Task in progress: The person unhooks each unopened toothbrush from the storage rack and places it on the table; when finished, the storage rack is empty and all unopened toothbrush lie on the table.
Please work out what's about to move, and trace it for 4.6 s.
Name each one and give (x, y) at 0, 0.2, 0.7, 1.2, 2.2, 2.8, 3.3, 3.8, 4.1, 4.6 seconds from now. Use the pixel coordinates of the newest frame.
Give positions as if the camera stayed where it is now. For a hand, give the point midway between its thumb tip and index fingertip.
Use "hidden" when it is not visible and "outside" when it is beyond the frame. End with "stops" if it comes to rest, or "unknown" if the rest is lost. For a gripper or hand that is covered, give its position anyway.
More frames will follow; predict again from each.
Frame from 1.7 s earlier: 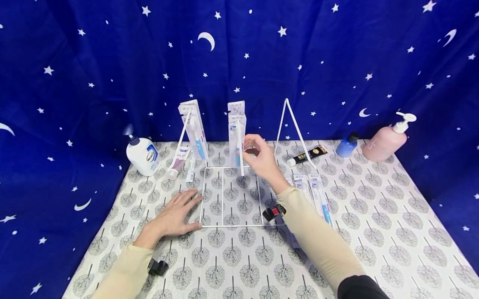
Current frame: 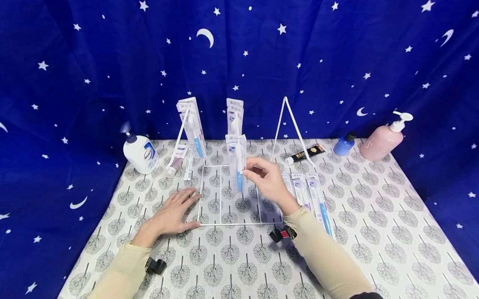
packaged blue toothbrush: (237, 164) (238, 169) (239, 178) (240, 187) (268, 205) (334, 211) hidden (354, 199) (346, 206) (342, 212)
right hand: (252, 172) (252, 175) (255, 182) (256, 191) (281, 206) (339, 199) (358, 187) (354, 190) (350, 194) (349, 199)

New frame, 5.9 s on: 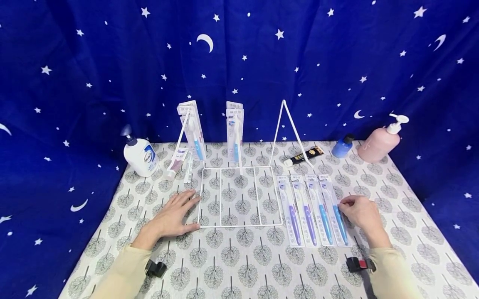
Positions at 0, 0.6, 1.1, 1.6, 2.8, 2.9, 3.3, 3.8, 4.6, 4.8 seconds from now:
packaged blue toothbrush: (235, 138) (235, 138) (235, 138) (235, 138) (235, 137) (235, 138) (235, 141) (236, 146) (238, 162) (238, 167)
right hand: (348, 204) (322, 186) (292, 174) (274, 159) (247, 142) (246, 142) (248, 145) (250, 151) (252, 167) (253, 172)

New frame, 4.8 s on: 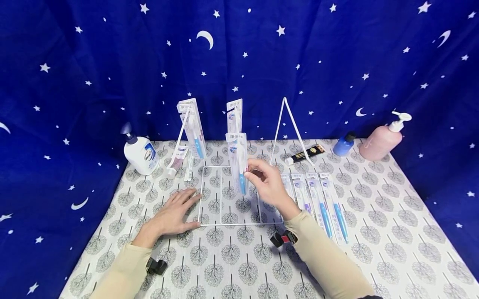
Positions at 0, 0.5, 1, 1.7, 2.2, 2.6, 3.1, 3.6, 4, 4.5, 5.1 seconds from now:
packaged blue toothbrush: (239, 165) (240, 177) (242, 188) (245, 199) (290, 199) (340, 189) (351, 183) (351, 189) (352, 200) (351, 206) (351, 207)
right hand: (254, 171) (255, 182) (259, 193) (260, 204) (300, 201) (346, 191) (363, 182) (362, 187) (364, 194) (361, 198) (361, 201)

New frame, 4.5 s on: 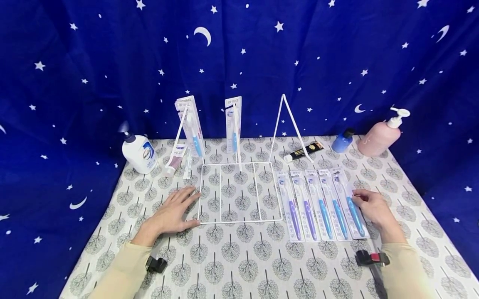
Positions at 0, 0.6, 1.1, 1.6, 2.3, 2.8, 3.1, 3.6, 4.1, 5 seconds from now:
right hand: (360, 194) (360, 197) (361, 200) (356, 190) (315, 172) (286, 158) (273, 148) (256, 135) (247, 130) (247, 138)

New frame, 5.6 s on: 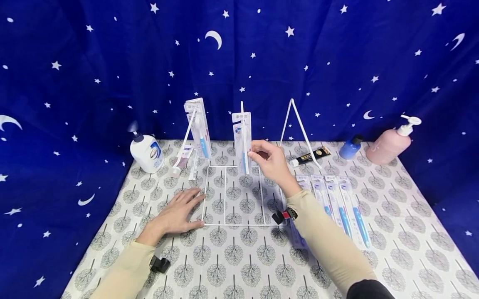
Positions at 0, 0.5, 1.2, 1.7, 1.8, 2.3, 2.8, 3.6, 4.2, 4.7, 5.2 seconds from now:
packaged blue toothbrush: (243, 144) (245, 153) (246, 166) (247, 173) (246, 176) (247, 185) (248, 194) (278, 202) (371, 199) (371, 189) (369, 192)
right hand: (257, 151) (259, 160) (261, 174) (261, 183) (260, 184) (261, 193) (262, 201) (287, 206) (360, 192) (377, 187) (378, 189)

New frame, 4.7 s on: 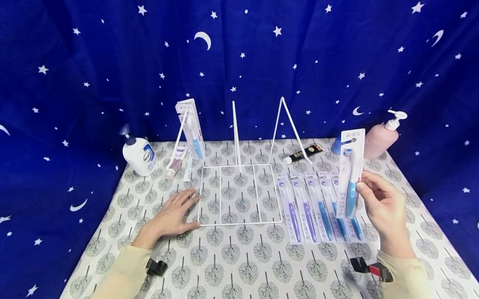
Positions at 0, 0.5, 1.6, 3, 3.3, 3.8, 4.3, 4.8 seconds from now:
packaged blue toothbrush: (350, 174) (353, 179) (356, 196) (359, 200) (354, 186) stops
right hand: (366, 180) (369, 182) (373, 194) (374, 201) (376, 196) (342, 182) (305, 172) (264, 165)

